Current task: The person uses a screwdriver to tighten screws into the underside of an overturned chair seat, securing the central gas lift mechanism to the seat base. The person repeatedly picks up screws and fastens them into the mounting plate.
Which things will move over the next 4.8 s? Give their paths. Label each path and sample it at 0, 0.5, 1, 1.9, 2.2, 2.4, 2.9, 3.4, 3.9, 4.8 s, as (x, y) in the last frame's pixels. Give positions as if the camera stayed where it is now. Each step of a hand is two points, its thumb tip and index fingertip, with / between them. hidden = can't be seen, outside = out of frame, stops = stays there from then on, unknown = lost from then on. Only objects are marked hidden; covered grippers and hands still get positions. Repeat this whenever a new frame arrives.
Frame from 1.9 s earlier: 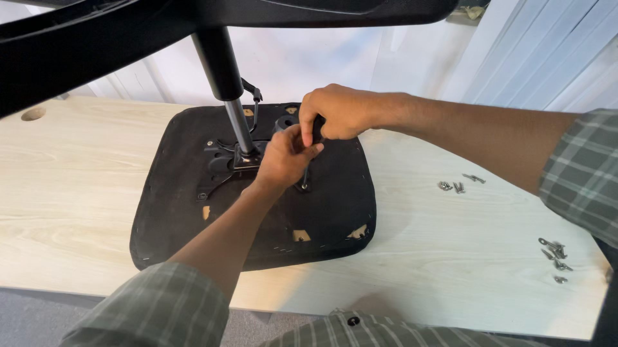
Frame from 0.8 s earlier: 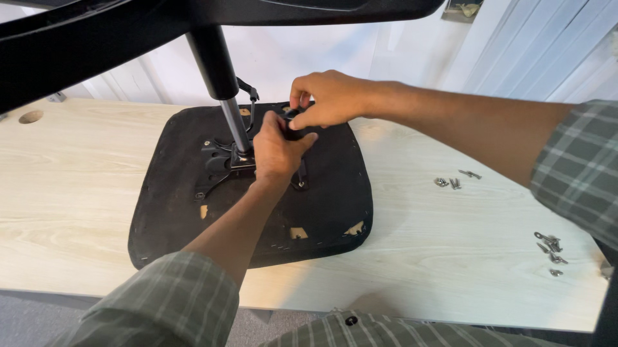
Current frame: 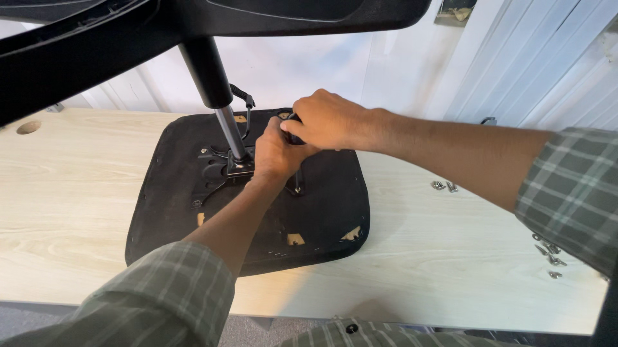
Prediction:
left hand: (320, 146)/(291, 132) (316, 152)/(299, 138) (304, 153)/(292, 135) (313, 138)/(286, 131) (334, 159)/(301, 107) (307, 148)/(291, 129) (335, 144)/(309, 106) (317, 138)/(303, 130) (313, 135)/(287, 120) (332, 152)/(299, 138)
right hand: (294, 125)/(314, 135) (280, 130)/(296, 127) (291, 107)/(297, 104) (300, 74)/(290, 90) (283, 81)/(279, 104) (290, 66)/(286, 71) (266, 84)/(271, 93) (262, 90)/(276, 89) (272, 116)/(299, 121) (293, 134)/(290, 118)

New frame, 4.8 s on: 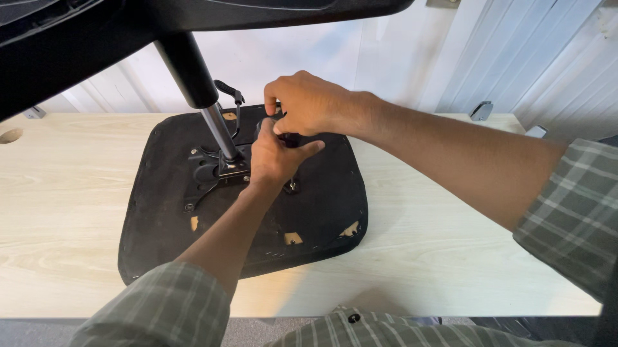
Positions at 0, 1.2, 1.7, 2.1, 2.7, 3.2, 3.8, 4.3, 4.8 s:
black-handled screwdriver: (291, 146) (283, 138) (286, 140) (288, 140) (285, 136) (283, 140) (285, 140) (283, 141) (311, 122)
left hand: (320, 146)/(286, 134) (302, 139)/(276, 133) (303, 140)/(282, 130) (299, 144)/(295, 127) (298, 141)/(292, 132) (300, 143)/(295, 127) (299, 149)/(295, 140) (307, 157)/(295, 138) (290, 184)/(289, 174)
right hand: (279, 130)/(275, 113) (264, 116)/(282, 103) (283, 119)/(266, 107) (295, 123)/(274, 128) (297, 117)/(274, 126) (284, 124)/(282, 132) (297, 123)/(279, 130) (290, 122)/(275, 132) (323, 113)/(311, 112)

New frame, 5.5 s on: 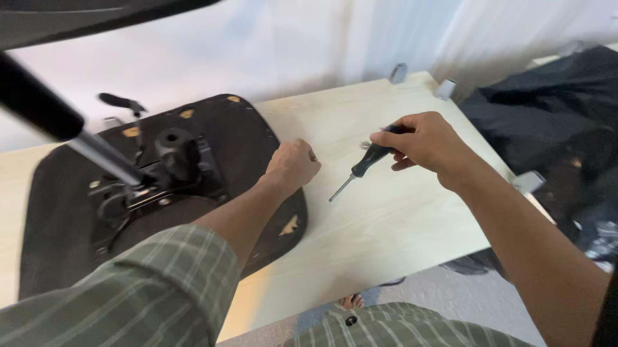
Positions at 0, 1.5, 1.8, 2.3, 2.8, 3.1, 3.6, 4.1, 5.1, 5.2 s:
black-handled screwdriver: (367, 162) (379, 178) (328, 192) (313, 177) (278, 172) (305, 166) (270, 161) (267, 152) (253, 151) (252, 151)
short silver screw: hidden (336, 143) (261, 183) (252, 187) (261, 192) stops
left hand: (315, 164)/(311, 162) (337, 145)/(329, 154) (262, 183)/(261, 191) (250, 189)/(250, 191) (257, 206)/(250, 204) (259, 206)/(249, 196) (260, 202)/(248, 189) (262, 198)/(252, 195) stops
right hand: (374, 138)/(384, 146) (342, 137)/(342, 144) (268, 181)/(264, 185) (261, 186)/(255, 188) (261, 191)/(259, 189) (264, 192)/(266, 189) (256, 183)/(274, 174) (240, 129)/(249, 132) (237, 132)/(245, 122) (236, 131)/(243, 119)

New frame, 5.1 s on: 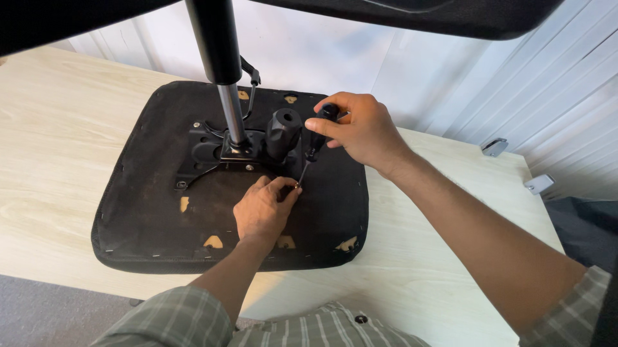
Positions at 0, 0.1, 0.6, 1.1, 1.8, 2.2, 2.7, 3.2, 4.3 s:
black-handled screwdriver: (314, 147) (313, 146) (310, 143) (307, 145) (310, 143) (306, 146) (301, 148) (307, 150) (324, 141)
long silver screw: (430, 204) (430, 204) (430, 204) (430, 204) (430, 204) (430, 204) (430, 204) hidden (468, 209)
left hand: (300, 191)/(293, 186) (298, 191)/(292, 186) (296, 191)/(292, 184) (296, 190)/(290, 184) (296, 189)/(291, 183) (297, 191)/(291, 181) (320, 142)/(305, 125) (329, 140)/(307, 125) (341, 132)/(319, 120)
right hand: (309, 123)/(318, 116) (308, 122)/(318, 113) (304, 119)/(314, 108) (299, 124)/(310, 114) (300, 125)/(313, 115) (293, 133)/(312, 125) (282, 131)/(317, 139) (418, 209)/(421, 218) (469, 217)/(473, 217)

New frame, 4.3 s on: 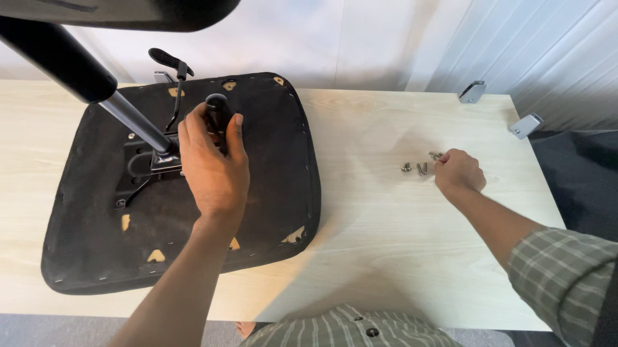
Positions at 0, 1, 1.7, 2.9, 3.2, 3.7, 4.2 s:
black-handled screwdriver: (221, 130) (210, 140) (197, 139) (202, 139) (198, 139) (200, 146) (200, 145)
long silver screw: (436, 155) hidden hidden (402, 159) stops
left hand: (238, 115)/(210, 107) (224, 133)/(194, 105) (205, 132)/(177, 77) (201, 129)/(185, 79) (221, 138)/(182, 78) (226, 154)/(195, 96) (217, 148)/(192, 96)
right hand: (437, 164)/(442, 163) (184, 117)/(172, 101) (180, 133)/(175, 114) (200, 118)/(190, 108) (173, 119)/(184, 98) (182, 129)/(186, 113) (184, 136)/(178, 111)

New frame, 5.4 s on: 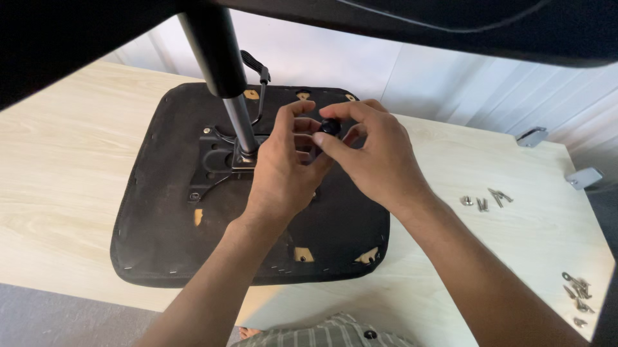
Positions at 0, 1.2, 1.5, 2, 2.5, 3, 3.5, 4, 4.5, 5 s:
black-handled screwdriver: (325, 145) (320, 150) (322, 150) (319, 145) (318, 149) (321, 148) (322, 145) (315, 146) stops
left hand: (334, 152)/(309, 108) (332, 160)/(312, 111) (333, 160)/(310, 111) (333, 158)/(311, 112) (332, 160)/(309, 113) (328, 157)/(311, 106) (334, 158)/(316, 106) (328, 156)/(309, 98) (327, 166)/(308, 105) (337, 161)/(309, 97)
right hand: (320, 140)/(326, 117) (316, 146)/(320, 130) (312, 153)/(334, 139) (320, 149)/(337, 127) (309, 158)/(328, 139) (307, 154)/(323, 129) (315, 149)/(317, 123) (314, 142)/(314, 120) (306, 145)/(315, 126) (307, 139)/(312, 122)

